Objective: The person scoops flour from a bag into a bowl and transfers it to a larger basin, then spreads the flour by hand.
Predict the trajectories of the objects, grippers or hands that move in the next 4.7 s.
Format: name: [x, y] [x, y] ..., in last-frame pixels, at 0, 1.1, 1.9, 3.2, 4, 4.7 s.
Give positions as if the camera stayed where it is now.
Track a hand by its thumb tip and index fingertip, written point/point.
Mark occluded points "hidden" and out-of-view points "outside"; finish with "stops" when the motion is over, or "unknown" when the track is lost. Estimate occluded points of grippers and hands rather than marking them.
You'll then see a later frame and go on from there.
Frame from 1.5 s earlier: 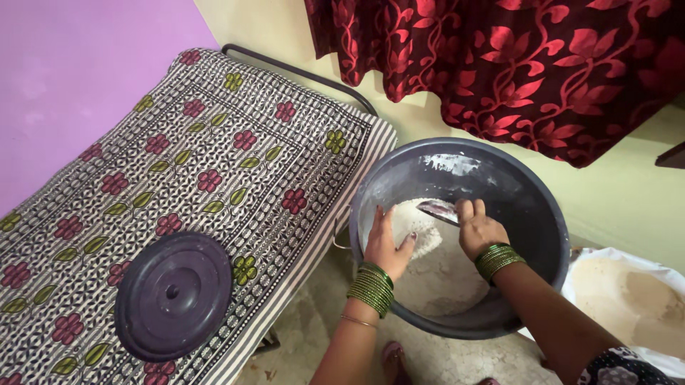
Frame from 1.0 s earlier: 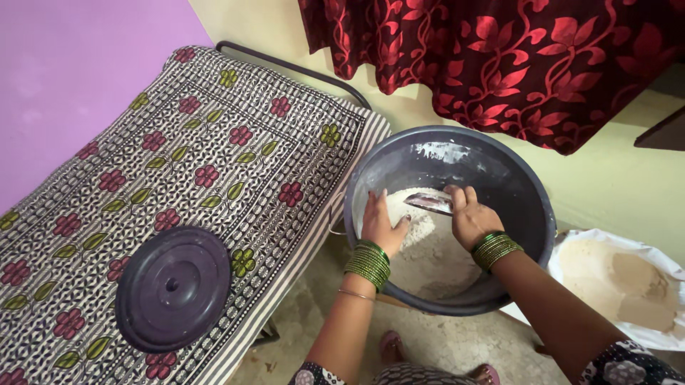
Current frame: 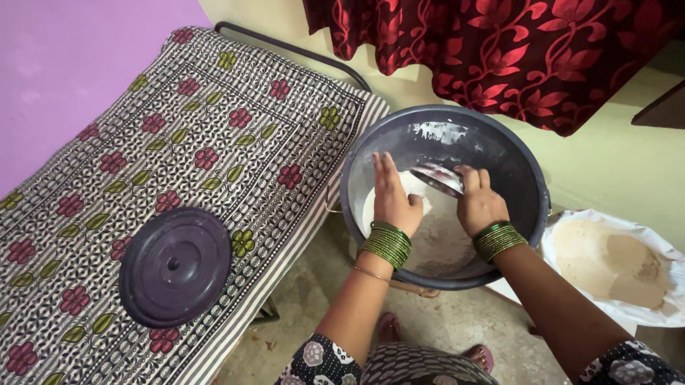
small steel bowl: [438, 180] [447, 180] [458, 181] [610, 199] [621, 256] [578, 253]
left hand: [412, 192]/[382, 152] [426, 203]/[402, 153] [428, 208]/[411, 162] [523, 214]/[505, 159] [588, 245]/[596, 188] [552, 275]/[546, 228]
right hand: [467, 193]/[460, 169] [476, 197]/[471, 172] [481, 201]/[491, 178] [614, 227]/[638, 211] [634, 280]/[656, 269] [607, 270]/[602, 241]

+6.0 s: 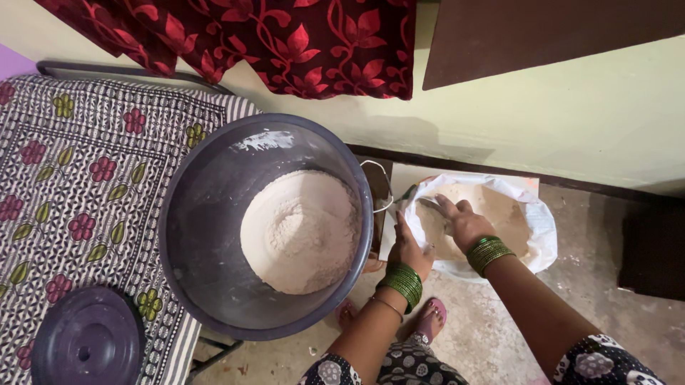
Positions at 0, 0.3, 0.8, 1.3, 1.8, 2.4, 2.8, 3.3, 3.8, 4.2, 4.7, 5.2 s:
small steel bowl: [438, 212] [436, 214] [441, 227] [453, 227] [472, 218] [477, 217] [481, 217] [476, 217] [481, 216] [479, 214] [477, 191] [400, 182]
left hand: [432, 248]/[394, 210] [430, 249]/[394, 212] [428, 249]/[393, 209] [431, 244]/[392, 205] [431, 246]/[392, 207] [430, 249]/[395, 208] [431, 247]/[397, 205] [430, 248]/[396, 205] [433, 248]/[400, 203] [442, 247]/[405, 198] [443, 243]/[400, 184] [331, 227]/[274, 185]
right hand: [453, 222]/[439, 194] [447, 236]/[437, 199] [450, 251]/[436, 206] [479, 232]/[473, 207] [500, 229]/[501, 202] [499, 227]/[506, 204] [495, 236]/[512, 203] [491, 233]/[513, 201] [494, 235]/[517, 206] [494, 231]/[509, 203] [496, 212]/[511, 181] [420, 199]/[432, 163]

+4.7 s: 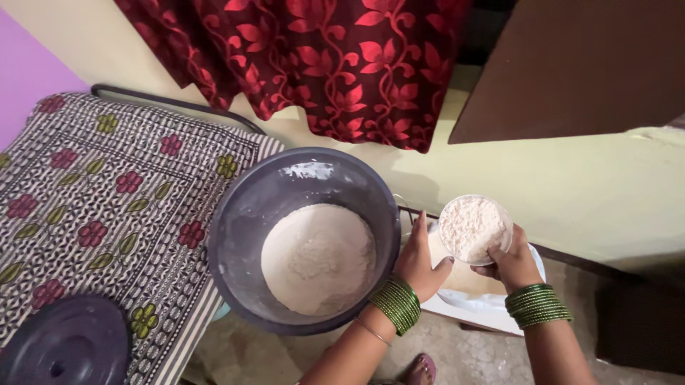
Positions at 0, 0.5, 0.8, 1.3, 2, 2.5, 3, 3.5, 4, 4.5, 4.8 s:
small steel bowl: [475, 229] [415, 213] [373, 215] [335, 228] [321, 232] [312, 232] [306, 228] [310, 224] [304, 211] [318, 218] [330, 230]
left hand: [450, 261]/[419, 210] [363, 237]/[320, 198] [314, 241]/[270, 210] [279, 255]/[238, 225] [278, 263]/[246, 227] [279, 264]/[249, 224] [278, 264]/[251, 224] stops
right hand: [490, 246]/[502, 224] [432, 227]/[442, 200] [390, 228]/[397, 196] [352, 235]/[345, 201] [342, 234]/[321, 212] [338, 236]/[313, 216] [334, 235]/[305, 217] [334, 230]/[308, 214] [331, 219]/[307, 199] [345, 226]/[320, 202] [353, 229]/[331, 204]

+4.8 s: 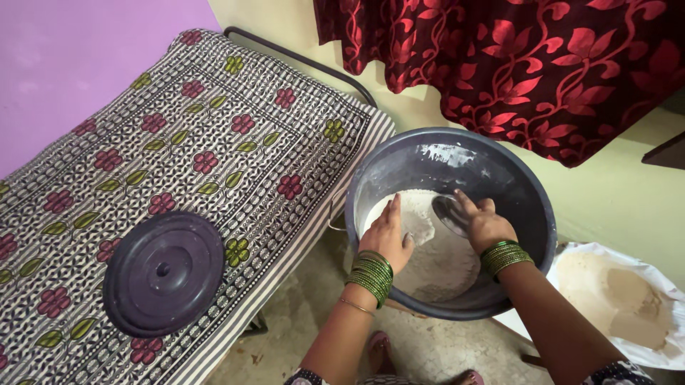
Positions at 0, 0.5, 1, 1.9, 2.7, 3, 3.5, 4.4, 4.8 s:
small steel bowl: [452, 215] [445, 220] [406, 225] [425, 247] [454, 201] [460, 206] [488, 217] [641, 268] [636, 291]
left hand: [409, 239]/[393, 192] [388, 222]/[379, 184] [390, 223]/[382, 183] [390, 223]/[382, 184] [391, 225]/[384, 185] [389, 225]/[383, 183] [439, 229]/[427, 186] [591, 272]/[592, 223] [592, 297]/[593, 254]
right hand: [480, 222]/[460, 189] [468, 227]/[457, 210] [423, 231]/[409, 210] [434, 257]/[418, 235] [484, 213]/[457, 185] [480, 225]/[484, 183] [510, 238]/[515, 211] [659, 297]/[682, 274] [657, 316]/[680, 289]

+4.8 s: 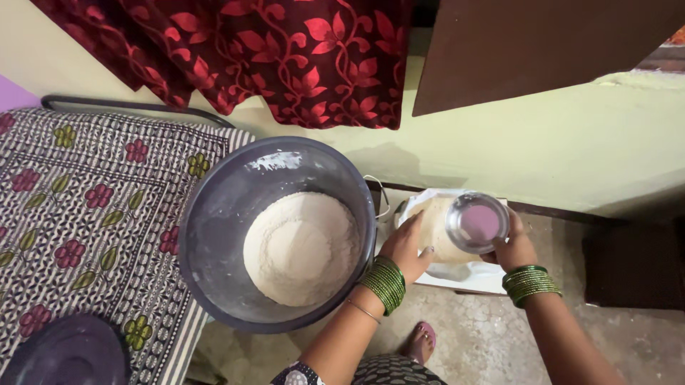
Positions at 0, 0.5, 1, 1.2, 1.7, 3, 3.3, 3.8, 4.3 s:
small steel bowl: [477, 222] [453, 228] [437, 217] [438, 214] [431, 221] [440, 243] [442, 233] [443, 226] [447, 227]
left hand: [430, 249]/[420, 211] [422, 257]/[398, 220] [418, 254]/[379, 232] [419, 255]/[381, 238] [422, 260]/[388, 244] [420, 261]/[392, 242] stops
right hand: [496, 237]/[505, 207] [478, 236]/[465, 207] [464, 221]/[440, 203] [463, 218]/[438, 201] [452, 227]/[430, 214] [456, 241]/[448, 220] [465, 226]/[457, 208] [469, 225]/[462, 205] [471, 231]/[470, 205]

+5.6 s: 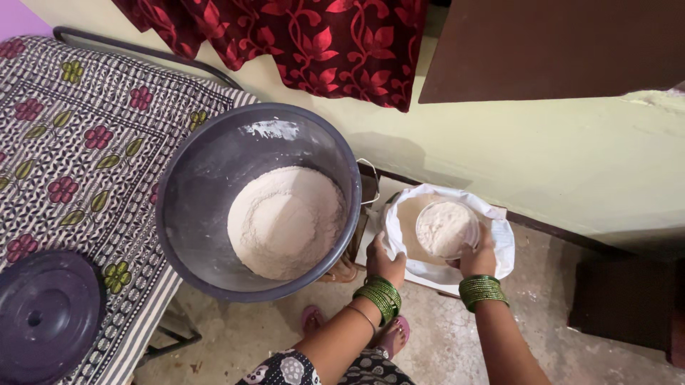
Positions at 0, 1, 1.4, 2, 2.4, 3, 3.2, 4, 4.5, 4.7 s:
small steel bowl: [447, 229] [449, 227] [449, 220] [417, 185] [364, 174] [306, 186] [304, 189] [290, 194] [271, 191] [270, 189]
left hand: [401, 254]/[381, 232] [400, 249]/[384, 228] [411, 246]/[394, 218] [369, 224]/[341, 186] [285, 207]/[254, 177] [228, 213]/[196, 186] [222, 216]/[193, 187] [217, 220]/[196, 187] stops
right hand: [464, 245]/[479, 221] [460, 244]/[477, 222] [464, 237]/[480, 214] [432, 204]/[447, 175] [382, 189]/[395, 157] [325, 197]/[329, 182] [321, 198]/[323, 185] [311, 197]/[312, 184] [290, 191]/[288, 181] [289, 191]/[287, 179]

